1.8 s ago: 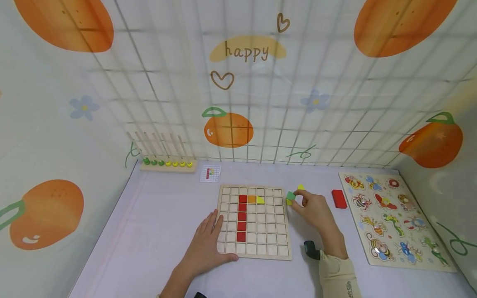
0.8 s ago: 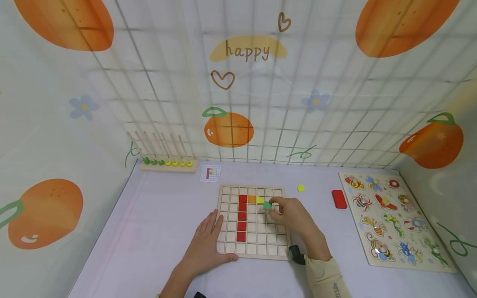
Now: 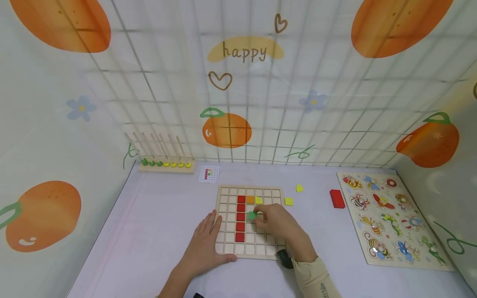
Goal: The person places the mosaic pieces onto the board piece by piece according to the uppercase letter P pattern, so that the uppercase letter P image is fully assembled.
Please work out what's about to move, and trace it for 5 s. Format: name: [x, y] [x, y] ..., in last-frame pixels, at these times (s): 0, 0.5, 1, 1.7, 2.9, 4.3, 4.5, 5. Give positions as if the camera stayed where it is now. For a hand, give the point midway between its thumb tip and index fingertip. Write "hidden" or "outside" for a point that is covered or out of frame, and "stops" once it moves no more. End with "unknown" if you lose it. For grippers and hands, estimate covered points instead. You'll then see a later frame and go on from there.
right hand: [252, 217] [251, 218] [250, 218] [249, 218] [271, 197] [300, 188] [298, 189] [295, 190]

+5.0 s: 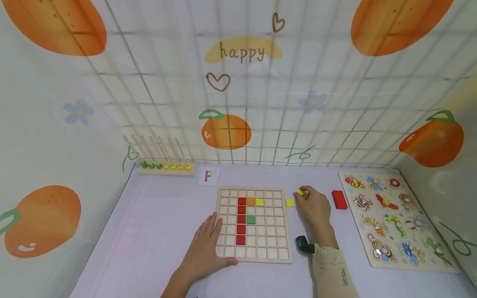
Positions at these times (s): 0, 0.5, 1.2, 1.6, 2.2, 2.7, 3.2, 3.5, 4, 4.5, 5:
yellow quarter-circle mosaic tile: [301, 192] [302, 194] [297, 194] [292, 201] [278, 207] [272, 212] [262, 216] [261, 217] stops
right hand: [296, 191] [298, 193] [293, 193] [287, 201] [273, 208] [266, 214] [256, 219] stops

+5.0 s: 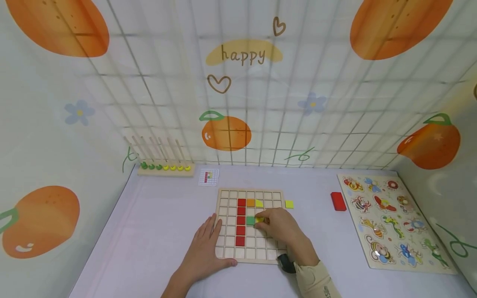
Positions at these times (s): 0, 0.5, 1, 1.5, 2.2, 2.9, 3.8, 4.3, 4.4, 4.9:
yellow square mosaic tile: [289, 204] [289, 204] [289, 204] [289, 204] [289, 204] [290, 205] [281, 206] [268, 209] [266, 210] [263, 212]
right hand: [253, 222] [261, 215] [290, 203] [292, 204] [291, 205] [292, 206] [282, 207] [269, 210] [267, 211] [264, 211]

